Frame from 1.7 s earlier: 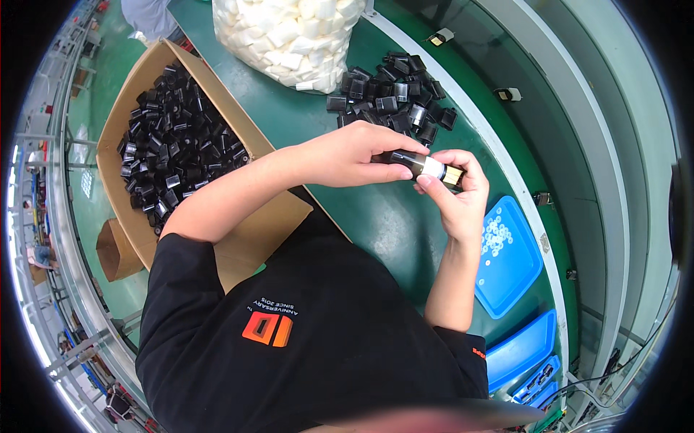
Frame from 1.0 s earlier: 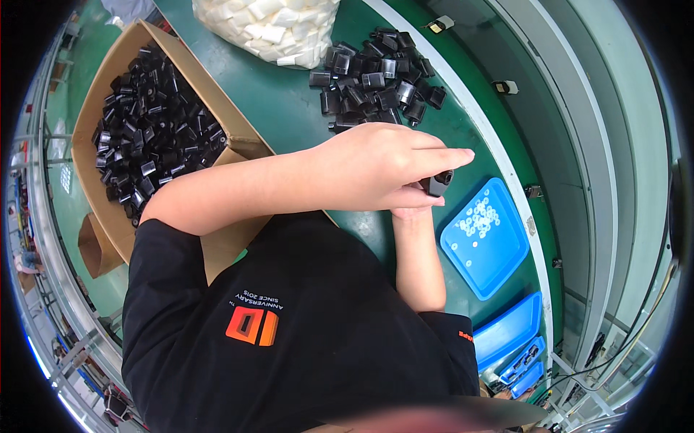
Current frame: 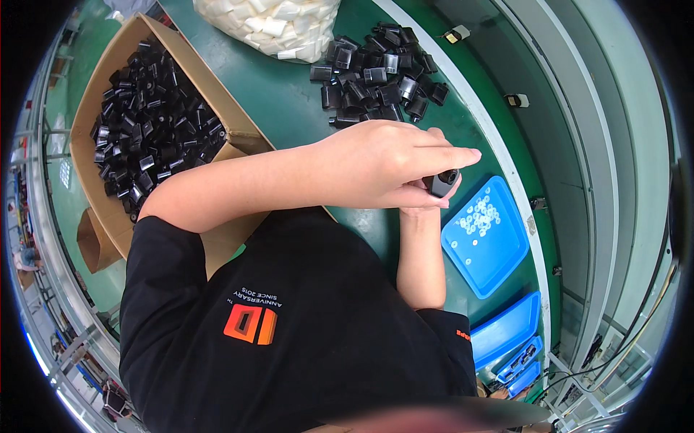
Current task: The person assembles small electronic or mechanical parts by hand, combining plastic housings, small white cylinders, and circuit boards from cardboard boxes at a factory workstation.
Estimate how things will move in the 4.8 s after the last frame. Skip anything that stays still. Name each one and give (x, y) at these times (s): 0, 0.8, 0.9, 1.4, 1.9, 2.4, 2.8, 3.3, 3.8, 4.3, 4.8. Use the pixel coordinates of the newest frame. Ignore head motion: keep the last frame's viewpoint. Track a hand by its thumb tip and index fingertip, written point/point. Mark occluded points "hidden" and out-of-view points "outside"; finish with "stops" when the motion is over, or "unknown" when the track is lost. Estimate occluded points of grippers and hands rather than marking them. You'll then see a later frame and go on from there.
white and gold inner assembly: hidden (442, 141) (442, 142) (440, 142) (471, 102) (505, 124) (530, 143) stops
dark translucent plastic housing: (441, 182) (451, 158) (451, 159) (443, 161) (467, 95) (504, 121) (530, 143) stops
white and gold inner assembly: (458, 34) (458, 34) (458, 34) (458, 34) (458, 34) (458, 34) (490, 64) (311, 109) (395, 154) (423, 161) (418, 156)
dark translucent plastic housing: hidden hidden hidden hidden hidden hidden hidden (154, 70) (276, 102) (375, 143) (369, 144)
left hand: (433, 203)/(476, 159) (424, 192)/(447, 100) (424, 193)/(449, 102) (414, 183)/(455, 110) (366, 135)/(375, 44) (152, 111)/(145, 95) (169, 75)/(157, 62) (159, 69)/(151, 63) (263, 113)/(281, 79) (370, 157)/(409, 130) (371, 157)/(401, 132)
right hand: (455, 170)/(439, 131) (452, 178)/(428, 116) (450, 181)/(431, 119) (438, 180)/(431, 123) (453, 115)/(466, 86) (507, 77)/(514, 77) (491, 67)/(502, 68) (456, 126)/(468, 107) (375, 163)/(399, 136) (404, 163)/(418, 144) (396, 161)/(410, 141)

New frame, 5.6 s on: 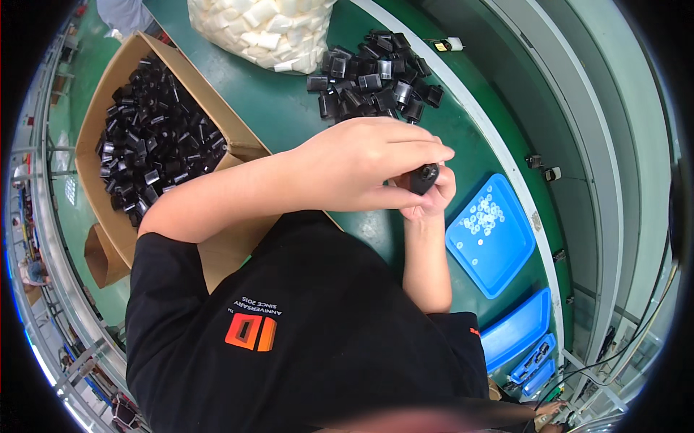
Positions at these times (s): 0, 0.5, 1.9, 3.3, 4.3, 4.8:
white and gold inner assembly: hidden hidden (415, 142) (533, 158) stops
dark translucent plastic housing: (423, 179) (433, 185) (431, 157) (531, 155) stops
white and gold inner assembly: (448, 44) (448, 44) (448, 44) (491, 92) (472, 125) (382, 119)
dark translucent plastic housing: hidden hidden hidden hidden (117, 111) (342, 123)
left hand: (416, 198)/(447, 154) (432, 206)/(446, 165) (419, 194)/(428, 101) (142, 132)/(130, 129) (107, 113)/(113, 101) (336, 151)/(354, 106)
right hand: (441, 175)/(430, 152) (439, 166)/(414, 145) (446, 178)/(417, 121) (493, 77)/(509, 89) (486, 127)/(471, 106) (400, 131)/(401, 100)

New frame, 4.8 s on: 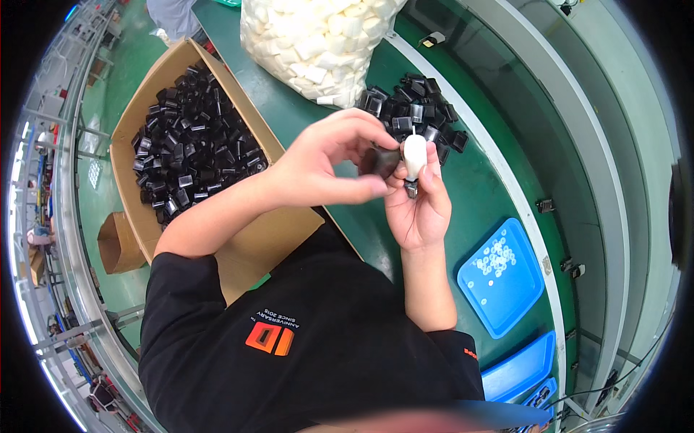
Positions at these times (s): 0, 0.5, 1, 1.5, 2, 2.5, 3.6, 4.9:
white and gold inner assembly: (413, 161) (440, 179) (440, 183) (433, 183) (432, 183) (429, 177) (427, 172) hidden
dark translucent plastic housing: (380, 161) (402, 170) (406, 173) (403, 173) (402, 174) (402, 167) (407, 167) (413, 190)
left hand: (371, 186)/(391, 147) (395, 186)/(421, 151) (401, 187)/(430, 157) (400, 190)/(427, 161) (400, 195)/(423, 165) (399, 191)/(420, 160) (407, 183)/(436, 152) (421, 214)/(441, 177)
right hand: (428, 173)/(431, 145) (445, 189)/(457, 161) (427, 187)/(440, 173) (423, 185)/(432, 166) (420, 187)/(429, 167) (422, 177)/(430, 162) (424, 173)/(426, 157) (440, 194)/(415, 164)

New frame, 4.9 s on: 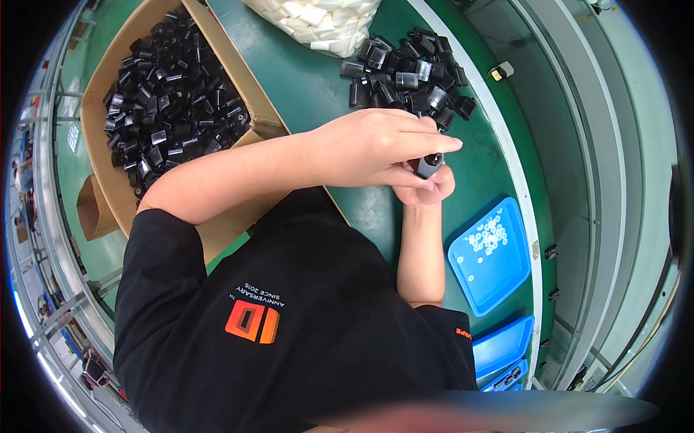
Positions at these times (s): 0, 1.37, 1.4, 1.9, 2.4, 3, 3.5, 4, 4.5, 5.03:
white and gold inner assembly: hidden (413, 115) (414, 115) (434, 108) (497, 150) (566, 216) stops
dark translucent plastic housing: (428, 165) (429, 137) (430, 137) (295, 166) (561, 154) (568, 217) stops
white and gold inner assembly: (501, 71) (501, 71) (501, 71) (501, 71) (501, 71) (548, 110) (506, 125) (440, 154) (437, 143) (448, 145)
dark translucent plastic housing: hidden hidden hidden hidden hidden hidden (198, 68) (388, 117) (395, 127) (433, 139)
left hand: (422, 184)/(451, 146) (431, 170)/(435, 94) (431, 169)/(436, 95) (426, 152)/(435, 82) (164, 66)/(161, 59) (181, 78)/(175, 70) (220, 70)/(197, 50) (382, 141)/(427, 103) (393, 144)/(431, 111) (421, 178)/(462, 119)
right hand: (444, 164)/(419, 126) (438, 157)/(419, 106) (437, 157)/(420, 107) (470, 133)/(481, 101) (534, 148)/(544, 145) (534, 106)/(542, 109) (499, 141)/(507, 115) (431, 159)/(444, 138) (421, 141)/(431, 126) (454, 153)/(452, 127)

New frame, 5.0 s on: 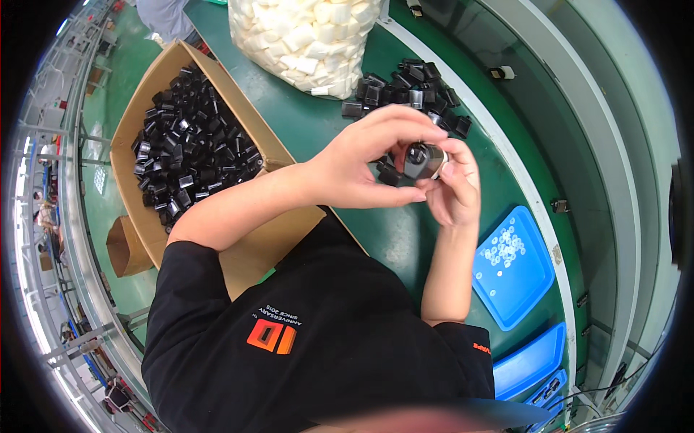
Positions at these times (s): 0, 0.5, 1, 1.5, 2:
dark translucent plastic housing: (421, 160) (451, 190) stops
left hand: (413, 196)/(439, 136) (443, 207)/(469, 165) (441, 208)/(466, 165) (441, 207)/(467, 168) (437, 208)/(468, 171)
right hand: (445, 170)/(440, 146) (456, 167)/(440, 159) (468, 168)/(448, 164) (463, 177)/(448, 166) (465, 170)/(451, 161)

